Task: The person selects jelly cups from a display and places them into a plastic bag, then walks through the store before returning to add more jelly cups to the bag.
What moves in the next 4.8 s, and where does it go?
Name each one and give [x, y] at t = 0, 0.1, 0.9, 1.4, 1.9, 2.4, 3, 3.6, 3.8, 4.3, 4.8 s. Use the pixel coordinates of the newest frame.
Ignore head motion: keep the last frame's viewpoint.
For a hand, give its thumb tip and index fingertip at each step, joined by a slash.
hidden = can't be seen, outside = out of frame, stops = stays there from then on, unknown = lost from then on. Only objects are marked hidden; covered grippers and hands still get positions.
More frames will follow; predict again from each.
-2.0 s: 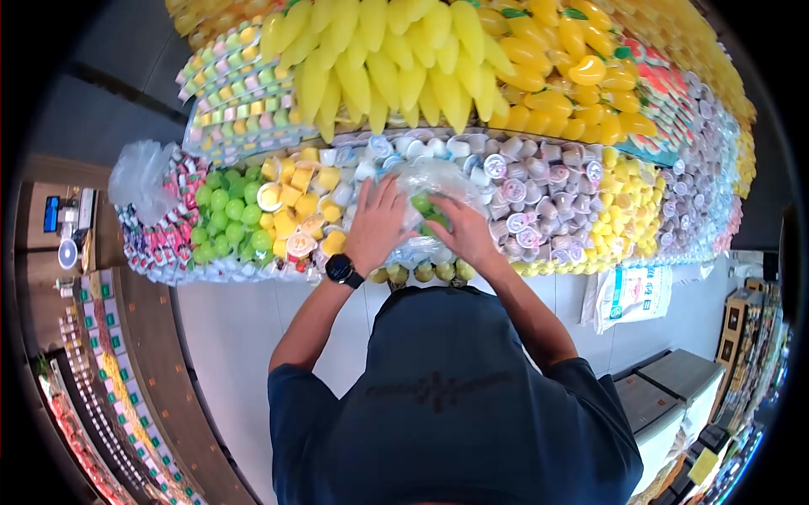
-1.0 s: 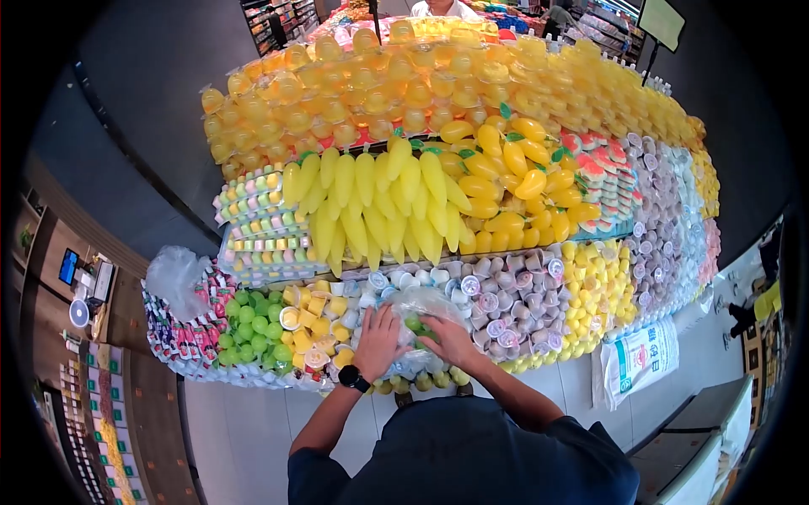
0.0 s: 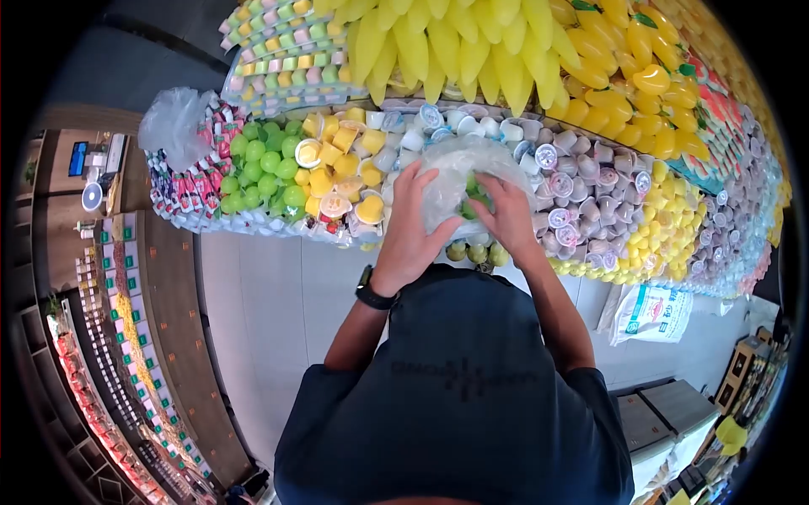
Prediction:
clear plastic bag with green jellies: [468, 184] [465, 181] [467, 192] [472, 193] [475, 194] [473, 189] [470, 193] [425, 206] [438, 202] [461, 208] [461, 215]
left hand: [455, 221]/[440, 174] [454, 206]/[428, 162] [429, 183]/[425, 173] [429, 194]/[426, 178] [437, 186]/[435, 167] [435, 182]/[437, 164] [436, 179]/[446, 148] [373, 211]/[384, 168] [393, 210]/[400, 177] [417, 195]/[444, 182] [421, 203]/[459, 200]
right hand: [475, 202]/[482, 178] [475, 204]/[480, 179] [489, 210]/[495, 176] [495, 200]/[506, 176] [492, 206]/[491, 189] [491, 206]/[491, 191] [522, 223]/[533, 201] [484, 224]/[470, 201] [484, 211]/[469, 199] [494, 204]/[474, 192] [498, 212]/[489, 186]

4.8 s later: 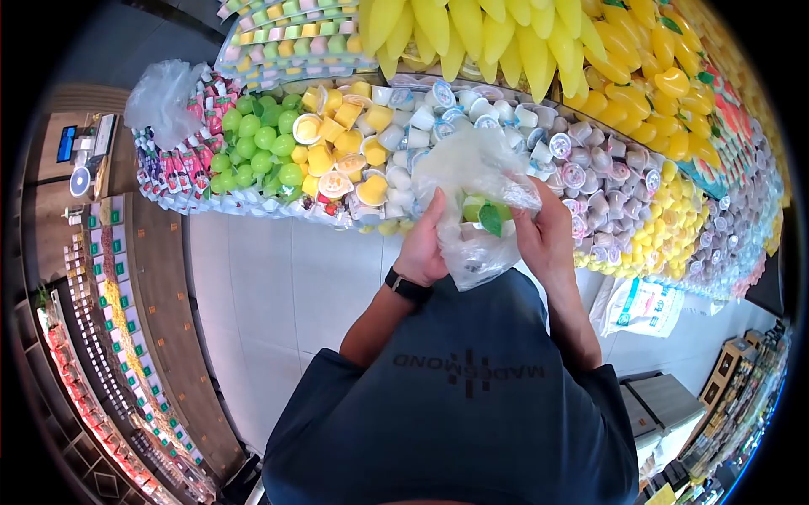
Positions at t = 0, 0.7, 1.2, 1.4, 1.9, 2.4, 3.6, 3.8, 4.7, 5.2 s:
clear plastic bag with green jellies: [478, 202] [473, 211] [460, 207] [478, 205] [510, 201] [507, 231] [601, 389] [606, 402] [688, 383] [703, 369]
left hand: [434, 187]/[473, 186] [413, 196]/[462, 190] [427, 197]/[461, 190] [436, 196]/[472, 190] [465, 192]/[497, 188] [469, 220]/[498, 222] [595, 365]/[601, 369] [608, 382]/[606, 386] [689, 367]/[682, 380] [701, 353]/[695, 363]
right hand: [520, 201]/[512, 174] [535, 205]/[540, 168] [488, 240]/[481, 221] [487, 241]/[486, 215] [525, 231]/[536, 204] [518, 274]/[535, 244] [592, 415]/[607, 409] [596, 422]/[609, 418] [686, 394]/[690, 397] [704, 381]/[708, 382]

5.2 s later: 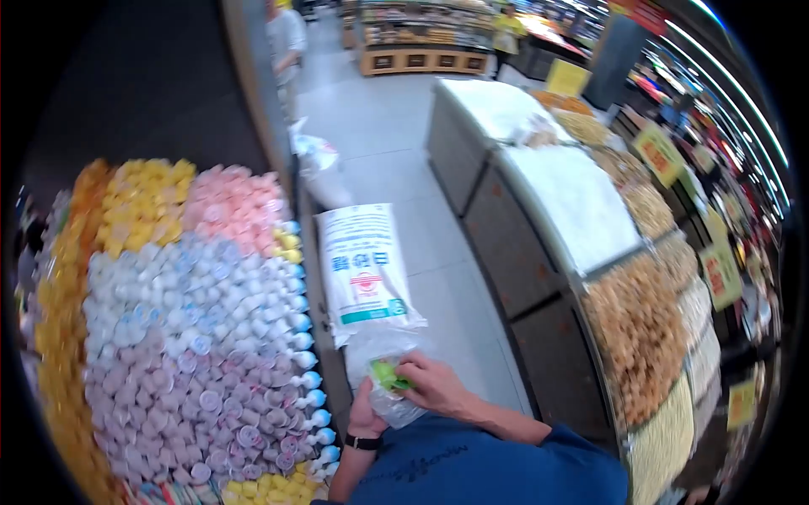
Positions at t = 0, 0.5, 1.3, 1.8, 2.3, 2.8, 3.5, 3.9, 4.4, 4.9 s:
clear plastic bag with green jellies: [386, 372] [302, 299] [264, 405] [284, 461] outside outside [255, 409] [249, 385] [247, 378] [243, 387]
left hand: [366, 376]/[387, 364] [294, 317]/[301, 299] [276, 423]/[267, 406] [295, 469]/[287, 453] outside/[334, 503] outside [267, 428]/[259, 410] [261, 405]/[255, 390] [265, 393]/[258, 384] [258, 400]/[251, 389]
right hand: [402, 390]/[401, 375] [315, 309]/[302, 294] [275, 403]/[255, 404] [303, 467]/[283, 465] outside outside [258, 405]/[249, 402] [241, 374]/[234, 370] [234, 365]/[228, 361] [234, 376]/[227, 373]

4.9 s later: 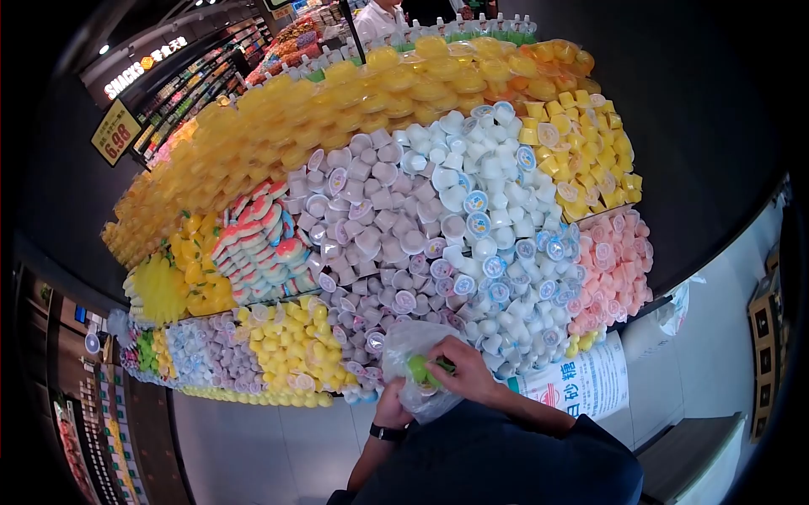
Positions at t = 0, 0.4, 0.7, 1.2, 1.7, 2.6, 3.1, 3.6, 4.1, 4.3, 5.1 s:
clear plastic bag with green jellies: [422, 369] [425, 369] [423, 369] [421, 366] [420, 369] [413, 374] [408, 375] [412, 376] [422, 372] [425, 370] [449, 376]
left hand: [411, 380]/[423, 368] [409, 379]/[423, 367] [408, 372]/[426, 362] [405, 367]/[424, 358] [401, 368]/[423, 360] [399, 370]/[421, 362] [394, 371]/[417, 362] [396, 374]/[418, 362] [401, 369]/[425, 359] [408, 369]/[429, 358] [434, 374]/[452, 364]
right hand: [432, 367]/[434, 358] [434, 368]/[436, 361] [435, 363]/[438, 358] [434, 360]/[437, 355] [432, 364]/[436, 359] [427, 372]/[428, 363] [422, 373]/[423, 363] [426, 371]/[426, 362] [435, 367]/[434, 358] [440, 363]/[442, 356] [466, 368]/[469, 362]

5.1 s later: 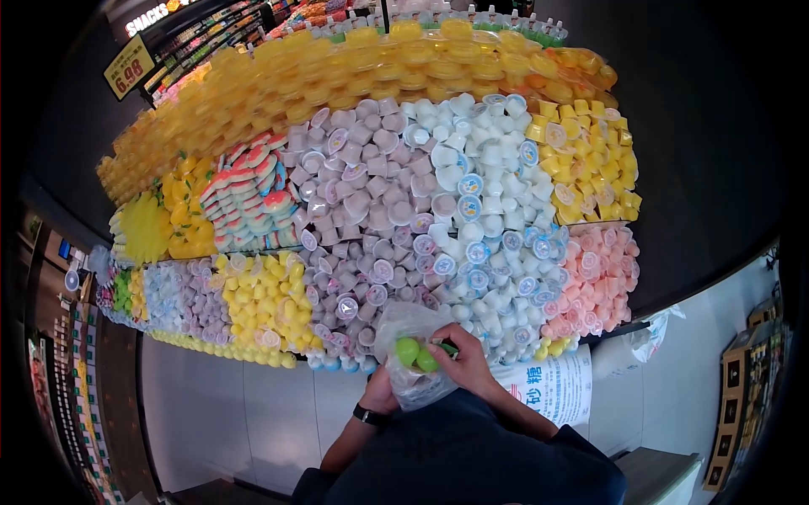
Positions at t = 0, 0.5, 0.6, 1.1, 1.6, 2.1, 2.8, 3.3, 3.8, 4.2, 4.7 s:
clear plastic bag with green jellies: [415, 352] [413, 352] [417, 350] [413, 343] [414, 339] [416, 337] [415, 335] [411, 345] [351, 367] [262, 401] [246, 410]
left hand: [400, 349]/[419, 341] [397, 349]/[418, 341] [401, 348]/[421, 340] [404, 347]/[418, 335] [401, 337]/[419, 328] [409, 347]/[418, 331] [398, 332]/[417, 323] unknown
right hand: [433, 347]/[436, 341] [435, 348]/[439, 342] [438, 346]/[441, 340] [432, 338]/[437, 331] [436, 332]/[439, 327] [439, 330]/[441, 326] [437, 329]/[438, 322] [430, 335]/[430, 330] [366, 356]/[366, 349] [265, 400]/[263, 394] [244, 409]/[243, 403]

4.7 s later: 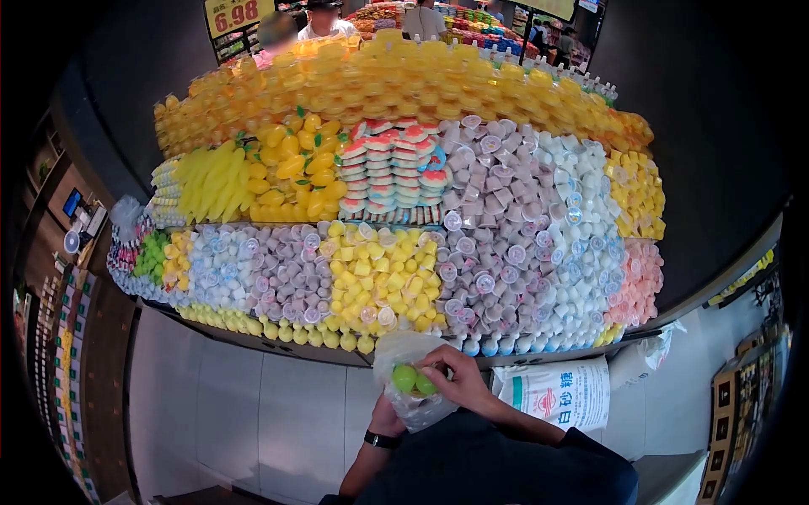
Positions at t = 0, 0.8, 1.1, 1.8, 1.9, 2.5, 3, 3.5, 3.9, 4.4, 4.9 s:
clear plastic bag with green jellies: [412, 377] [446, 347] [447, 341] [456, 339] [459, 342] [464, 333] [501, 304] [497, 300] [487, 302] [494, 312] [474, 329]
left hand: [398, 373]/[420, 365] [432, 342]/[454, 336] [433, 336]/[455, 331] [448, 337]/[465, 331] [452, 339]/[469, 333] [446, 327]/[467, 323] [483, 299]/[500, 295] unknown
right hand: [428, 371]/[426, 364] [462, 338]/[464, 333] [464, 332]/[465, 328] [476, 337]/[478, 333] [479, 339]/[481, 336] [483, 326]/[484, 321] [521, 301]/[522, 296] [512, 299]/[513, 295] [508, 299]/[510, 295] [513, 309]/[514, 304] [493, 320]/[492, 315]

